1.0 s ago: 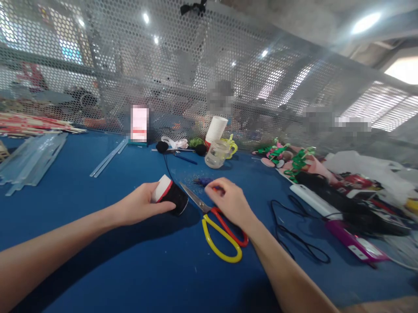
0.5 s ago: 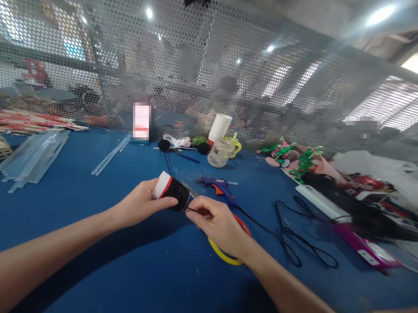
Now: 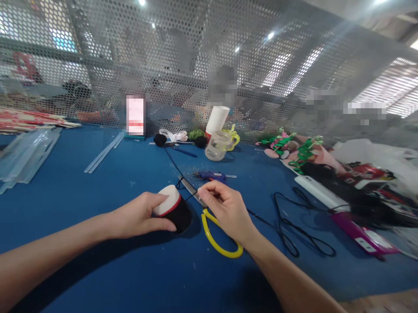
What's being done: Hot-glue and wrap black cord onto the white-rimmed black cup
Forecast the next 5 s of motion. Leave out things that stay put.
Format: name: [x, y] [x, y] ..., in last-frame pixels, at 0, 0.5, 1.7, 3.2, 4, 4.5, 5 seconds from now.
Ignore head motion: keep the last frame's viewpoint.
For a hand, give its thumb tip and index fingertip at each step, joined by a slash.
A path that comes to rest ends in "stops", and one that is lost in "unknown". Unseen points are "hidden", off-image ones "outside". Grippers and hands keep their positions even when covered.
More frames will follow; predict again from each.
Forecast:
white-rimmed black cup: [174, 210] [177, 219] [179, 217] [181, 205] [175, 196] [170, 194] [170, 194]
blue hot glue gun: [213, 177] [213, 177] [213, 177] [213, 177] [214, 178] [217, 179] [211, 190]
black cord: [181, 178] [182, 180] [179, 185] [164, 169] stops
left hand: [177, 225]/[175, 218] [178, 239]/[179, 230] [183, 234]/[183, 221] [179, 211]/[177, 217] [172, 200]/[168, 208] [168, 195]/[168, 201] unknown
right hand: [200, 191]/[201, 198] [194, 193]/[195, 201] [191, 196]/[191, 205] [212, 178]/[210, 174] [217, 181]/[218, 180] [210, 192]/[208, 199] [202, 202]/[204, 208]

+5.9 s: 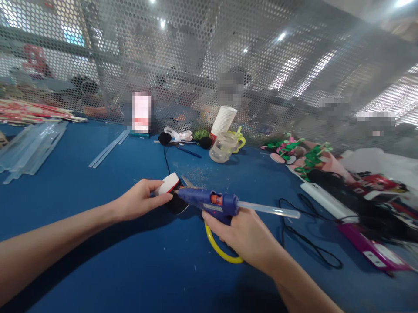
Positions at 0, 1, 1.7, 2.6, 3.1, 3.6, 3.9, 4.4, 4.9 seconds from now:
white-rimmed black cup: [174, 194] [175, 194] [174, 194] [173, 194] [172, 191] [174, 195] [174, 194] [174, 197] [186, 219]
blue hot glue gun: [212, 203] [216, 196] [216, 197] [215, 197] [205, 209] [218, 195] [217, 187] [222, 175] [230, 180]
black cord: [168, 168] [168, 168] [168, 168] [168, 168] [168, 168] [168, 168] [168, 168] [168, 168] [176, 178]
left hand: [174, 195]/[172, 201] [175, 200]/[180, 188] [172, 201]/[177, 190] [172, 201]/[177, 190] [173, 200]/[179, 188] [173, 201]/[176, 191] [173, 201]/[176, 191] [171, 206]/[170, 205] [178, 233]/[176, 237]
right hand: [207, 209]/[208, 218] [208, 207]/[209, 214] [209, 207]/[213, 218] [209, 207]/[211, 218] [203, 216]/[201, 216] [210, 206]/[213, 217] [209, 198]/[214, 211] [222, 177]/[222, 187] [196, 185]/[179, 194]

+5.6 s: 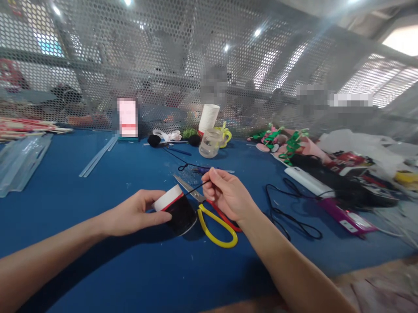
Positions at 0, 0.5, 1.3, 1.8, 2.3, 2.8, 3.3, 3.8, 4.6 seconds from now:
white-rimmed black cup: [177, 210] [176, 209] [181, 216] [181, 213] [176, 197] [172, 203] [175, 210] [176, 214] [172, 209]
black cord: [187, 166] [189, 171] [181, 176] [178, 179] [166, 171] [165, 176] [170, 182] [170, 185] [167, 180]
left hand: [174, 217]/[177, 213] [173, 214]/[179, 209] [172, 226]/[178, 224] [172, 224]/[177, 223] [171, 214]/[175, 206] [176, 211]/[175, 208] [178, 217]/[181, 212] [177, 221]/[178, 222] [173, 211]/[175, 215]
right hand: [210, 169]/[206, 179] [212, 167]/[211, 178] [191, 190]/[196, 192] [188, 189]/[187, 199] [175, 216]/[179, 187] [174, 213]/[176, 189] [187, 196]/[184, 199] [186, 197]/[183, 200] [178, 204]/[175, 198]

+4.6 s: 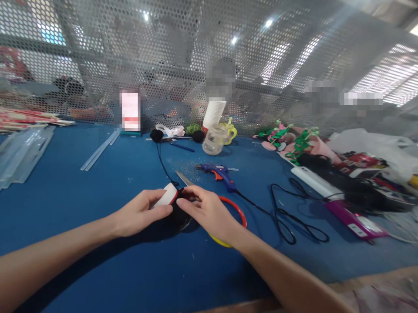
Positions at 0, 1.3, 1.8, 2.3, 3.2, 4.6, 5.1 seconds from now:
white-rimmed black cup: [173, 205] [179, 215] [178, 192] [173, 193] stops
blue hot glue gun: [219, 172] [219, 172] [215, 170] [219, 162] [212, 197] [212, 202] [215, 199]
black cord: [168, 176] [166, 192] [161, 178] stops
left hand: [174, 208]/[176, 211] [177, 213]/[174, 220] [175, 192]/[175, 198] [176, 203]/[176, 201] [175, 198]/[176, 192] [173, 201]/[170, 200] [173, 203]/[169, 200]
right hand: [179, 200]/[176, 194] [157, 176]/[147, 173] [216, 167]/[216, 164] [210, 174]/[210, 177] [204, 204]/[208, 216] [206, 208]/[204, 214] [208, 206]/[205, 209]

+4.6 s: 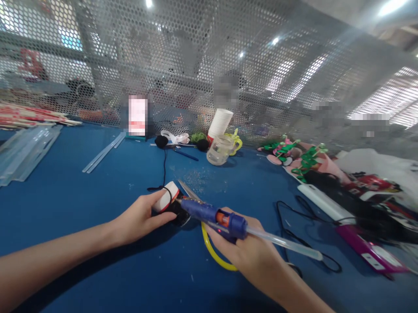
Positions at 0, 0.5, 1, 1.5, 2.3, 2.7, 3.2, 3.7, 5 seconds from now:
blue hot glue gun: [218, 219] [221, 216] [218, 221] [221, 213] [220, 218] [221, 212] [221, 205] [223, 207] [211, 229]

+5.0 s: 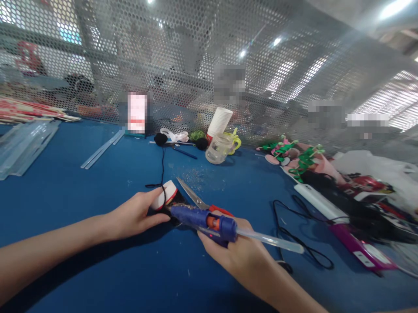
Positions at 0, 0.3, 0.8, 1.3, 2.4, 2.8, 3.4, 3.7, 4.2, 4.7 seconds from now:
white-rimmed black cup: [170, 200] [171, 202] [171, 201] [171, 203] [169, 199] [170, 209] [175, 214] [179, 219] stops
blue hot glue gun: [208, 224] [217, 213] [214, 199] [215, 191] [222, 185] stops
black cord: [162, 183] [162, 183] [162, 183] [162, 183] [162, 183] [154, 178] [180, 176] [182, 180] stops
left hand: [171, 215]/[168, 206] [171, 216]/[167, 207] [170, 216]/[168, 206] [169, 214]/[168, 204] [167, 214]/[170, 195] [165, 217]/[168, 207] [174, 227]/[177, 215] [176, 233]/[178, 225] [177, 238]/[178, 230] [178, 244]/[181, 225]
right hand: [208, 228]/[202, 233] [205, 222]/[204, 225] [205, 210]/[214, 224] [204, 204]/[219, 222] [179, 181]/[182, 182] [155, 186]/[162, 195] [195, 189]/[194, 190] [196, 190]/[195, 193] [192, 195]/[192, 202] [192, 197]/[191, 204]

